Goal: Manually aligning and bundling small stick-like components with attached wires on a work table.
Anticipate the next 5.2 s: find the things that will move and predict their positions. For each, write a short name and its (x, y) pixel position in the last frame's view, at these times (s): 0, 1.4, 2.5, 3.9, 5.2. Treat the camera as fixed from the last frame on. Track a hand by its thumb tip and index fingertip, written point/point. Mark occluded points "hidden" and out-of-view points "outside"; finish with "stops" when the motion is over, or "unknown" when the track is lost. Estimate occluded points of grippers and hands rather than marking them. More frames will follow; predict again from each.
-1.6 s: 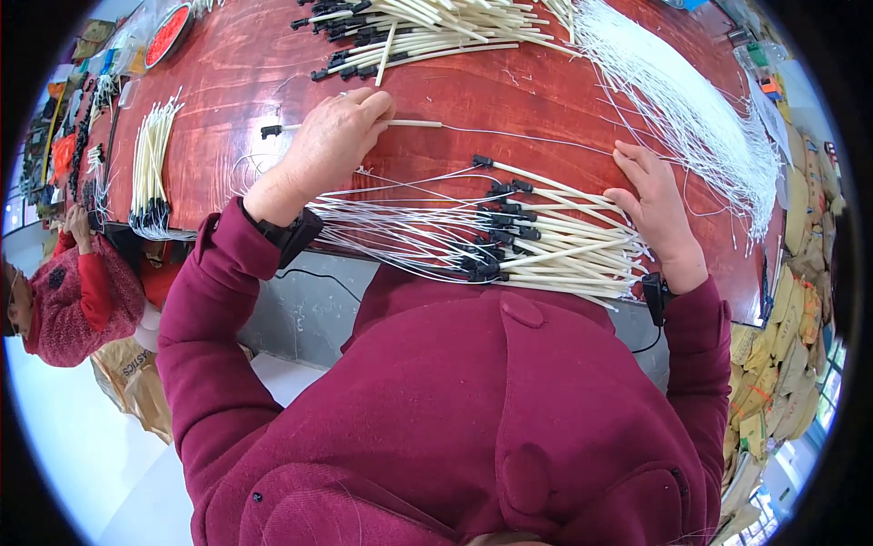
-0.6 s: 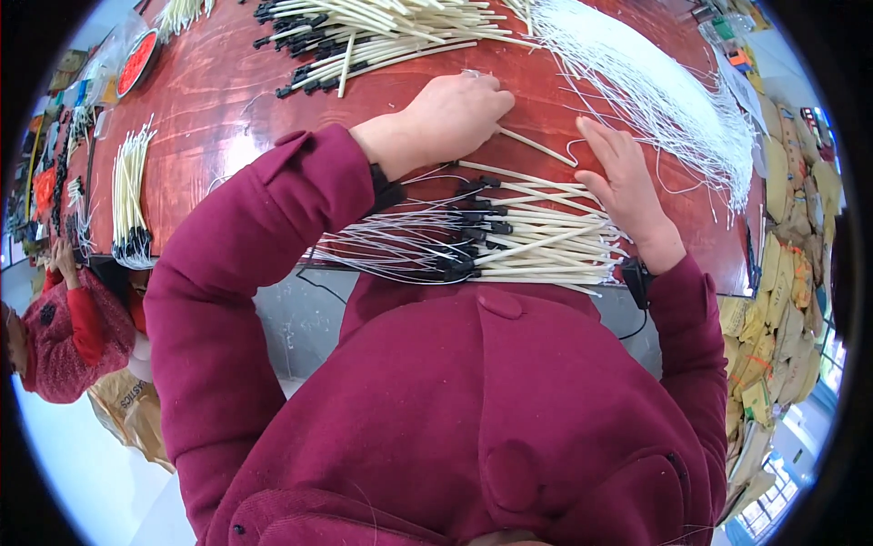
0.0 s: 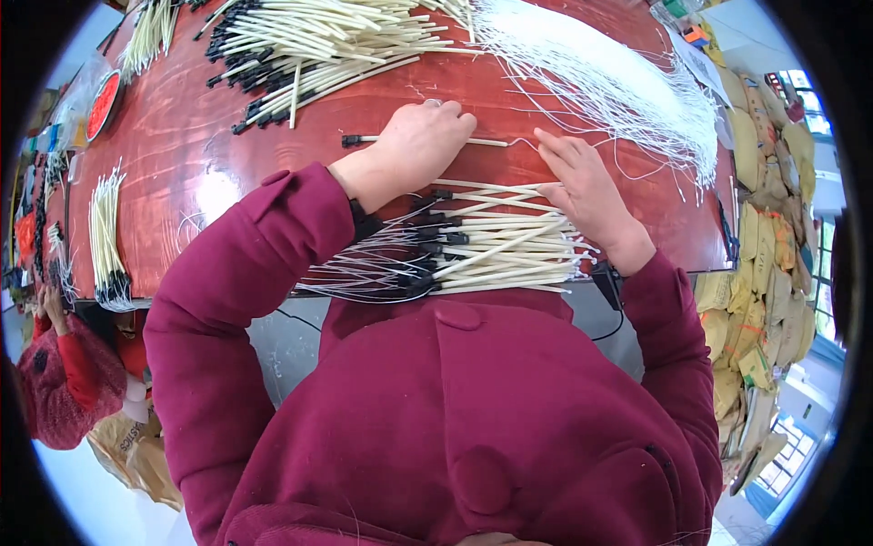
left hand: (446, 141)/(454, 130) (468, 136)/(462, 127) (467, 145)/(469, 133) (475, 151)/(470, 145) (472, 144)/(471, 138)
right hand: (547, 188)/(544, 144) (539, 158)/(536, 145) (529, 160)/(532, 147) (539, 162)/(536, 152) (537, 167)/(541, 151)

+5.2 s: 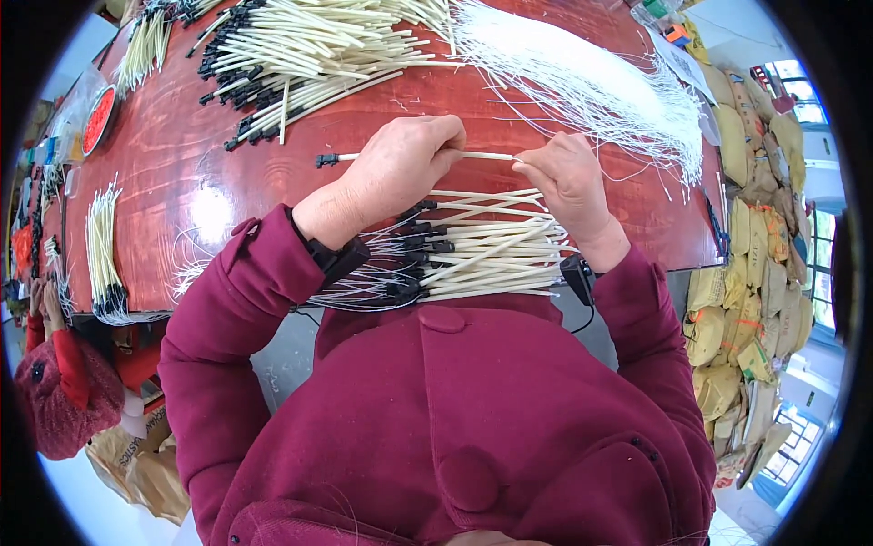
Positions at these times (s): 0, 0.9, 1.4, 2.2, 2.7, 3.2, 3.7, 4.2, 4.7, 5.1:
cream tube with black connector: (419, 154) (427, 157) (437, 157) (429, 158) (426, 158) (439, 165) (441, 167) (467, 171) (463, 194) (463, 194)
thin white string: hidden hidden hidden hidden hidden hidden hidden (310, 170) (328, 227) (328, 227)
left hand: (453, 153)/(451, 147) (461, 157)/(462, 148) (464, 164)/(458, 157) (461, 159)/(464, 152) (456, 162)/(457, 155) (469, 180)/(465, 168) (343, 198)/(339, 168) (202, 170)/(199, 163) (196, 209)/(183, 200) (502, 118)/(499, 105)
right hand: (517, 172)/(520, 156) (526, 172)/(525, 163) (503, 186)/(503, 157) (522, 171)/(522, 163) (515, 180)/(511, 166) (498, 187)/(499, 171) (511, 184)/(516, 178) (554, 191)/(555, 183) (573, 200)/(569, 177) (562, 158)/(554, 130)

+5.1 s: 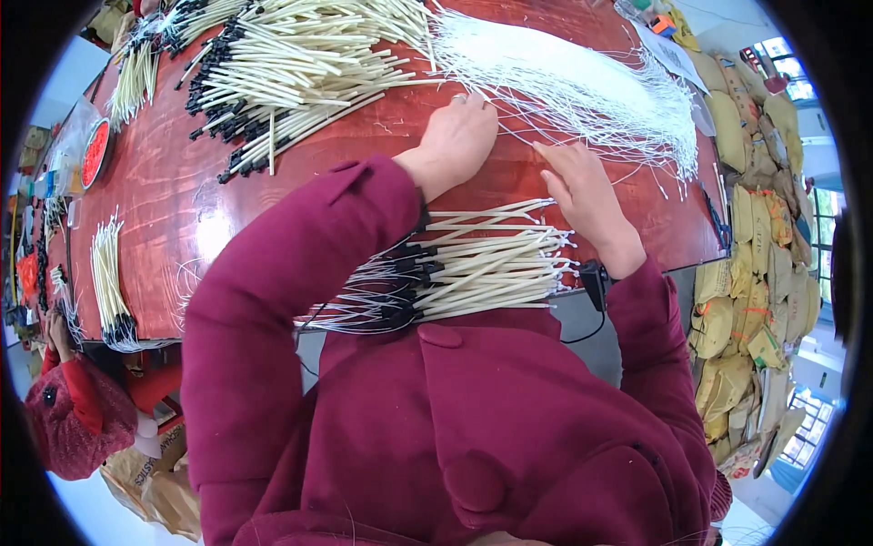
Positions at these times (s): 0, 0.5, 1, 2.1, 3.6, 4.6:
thin white string: (516, 135) (429, 163) (417, 169) (395, 172) (391, 166) hidden
cream tube with black connector: hidden hidden hidden (252, 59) (251, 235) (382, 177)
left hand: (484, 138)/(481, 126) (347, 194)/(345, 187) (335, 202)/(330, 195) (275, 69)/(294, 49) (297, 204)/(294, 201) (433, 170)/(436, 165)
right hand: (546, 176)/(537, 147) (511, 179)/(498, 137) (503, 199)/(497, 141) (488, 212)/(480, 150) (480, 207)/(480, 150) (459, 223)/(448, 164)

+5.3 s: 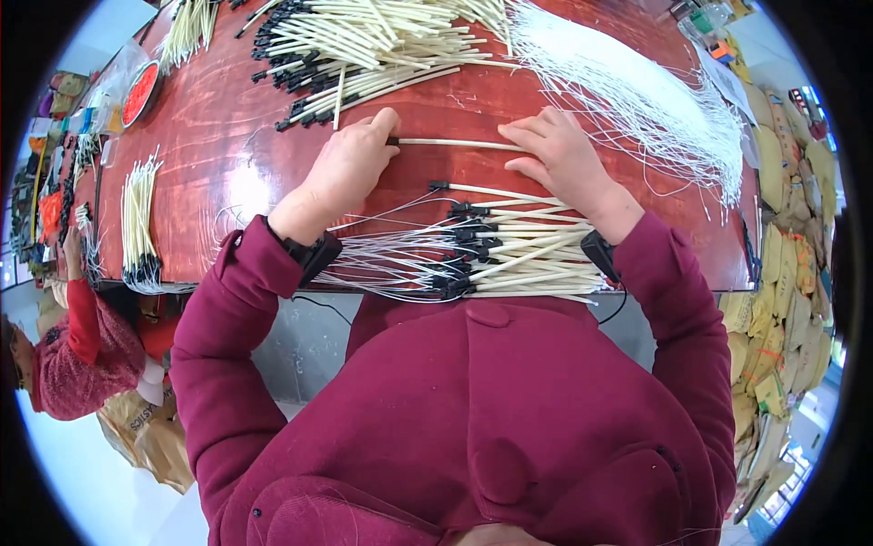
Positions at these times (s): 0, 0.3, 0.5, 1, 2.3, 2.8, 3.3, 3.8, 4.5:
thin white string: hidden hidden hidden (372, 156) hidden (384, 213) stops
cream tube with black connector: (461, 142) (463, 150) (468, 151) (488, 157) (505, 193) stops
thin white string: hidden hidden hidden hidden hidden (507, 142) (481, 131) (460, 146) (460, 146)
left hand: (391, 151)/(389, 133) (410, 154)/(412, 142) (416, 160)/(421, 147) (330, 157)/(335, 156) (549, 189)/(543, 179) (426, 144)/(422, 141) (404, 127)/(401, 145) (372, 82)/(362, 73) (397, 29)/(437, 8)
right hand: (512, 161)/(505, 129) (510, 164)/(519, 160) (519, 165)/(526, 162) (564, 175)/(571, 171) (626, 196)/(624, 177) (579, 176)/(575, 136) (557, 189)/(560, 138) (557, 188)/(554, 143) (559, 189)/(553, 149)

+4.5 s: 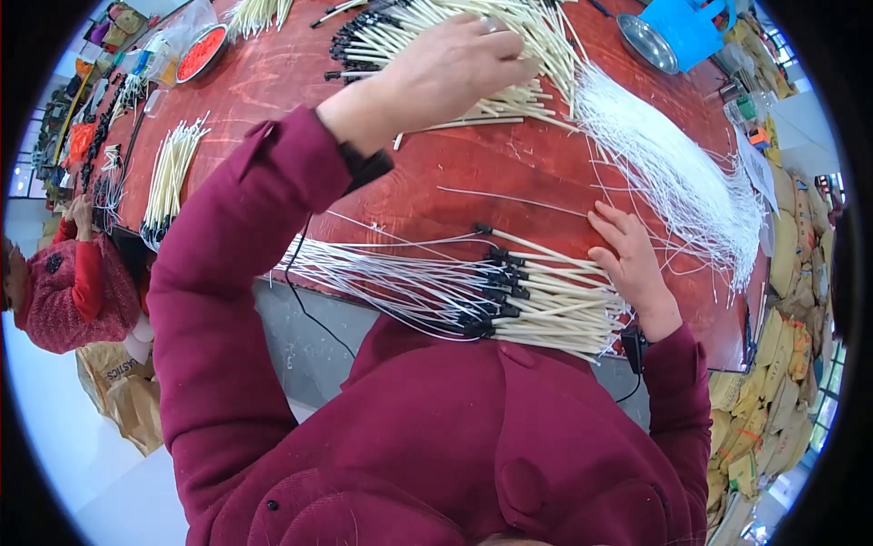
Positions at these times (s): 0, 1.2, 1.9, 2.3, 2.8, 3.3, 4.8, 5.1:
thin white string: (516, 199) (511, 196) (541, 203) (579, 229) (488, 203) (402, 184) hidden (424, 240)
cream tube with black connector: (471, 66) (356, 190) (427, 181) (497, 191) (498, 192) (524, 207) (534, 243) (534, 243)
thin white string: hidden hidden hidden hidden hidden hidden (625, 251) (573, 199)
left hand: (490, 78)/(530, 69) (415, 190)/(415, 183) (483, 193)/(482, 189) (528, 169)/(525, 166) (433, 191)/(432, 170) (296, 162)/(292, 155) (614, 255)/(596, 257) (518, 195)/(505, 194)
right hand: (592, 254)/(593, 216) (588, 259)/(593, 215) (578, 267)/(586, 216) (585, 251)/(594, 201) (564, 219)/(564, 208) (618, 234)/(624, 234) (632, 255)/(639, 252) (611, 243)/(614, 224)

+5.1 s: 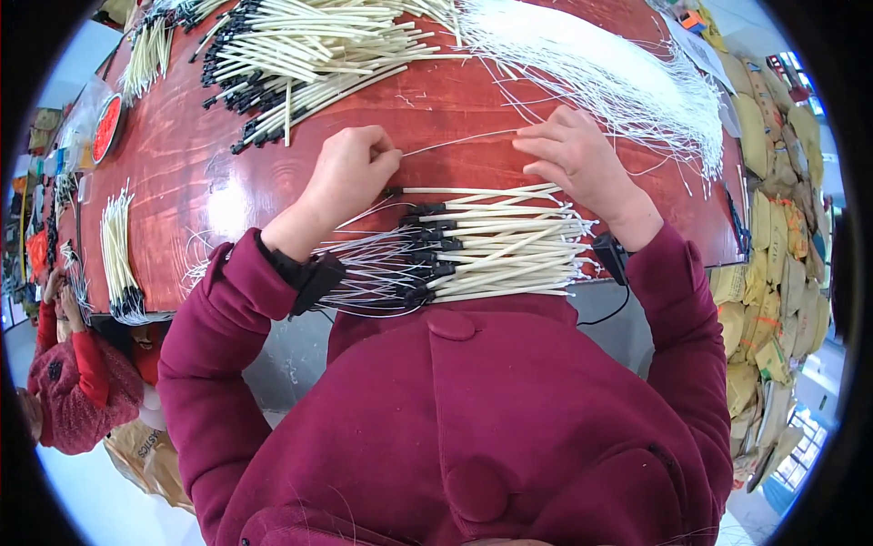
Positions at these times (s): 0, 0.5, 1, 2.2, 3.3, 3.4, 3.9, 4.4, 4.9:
thin white string: (461, 139) (412, 159) (387, 176) (387, 176) (387, 183) (389, 186) (387, 186) (397, 183) hidden
cream tube with black connector: hidden hidden hidden (214, 184) (250, 221) (250, 220) (250, 218) (256, 212) (401, 159)
left hand: (401, 156)/(390, 160) (341, 173)/(333, 174) (314, 155)/(296, 159) (285, 147)/(285, 135) (307, 193)/(306, 185) (309, 191)/(308, 183) (307, 187)/(305, 179) (320, 193)/(322, 187) (451, 155)/(452, 153)
right hand: (530, 175)/(528, 152) (489, 210)/(492, 142) (494, 222)/(501, 149) (498, 211)/(502, 155) (493, 214)/(494, 152) (493, 214)/(494, 152) (492, 215)/(495, 152) (492, 212)/(495, 150) (474, 223)/(479, 150)

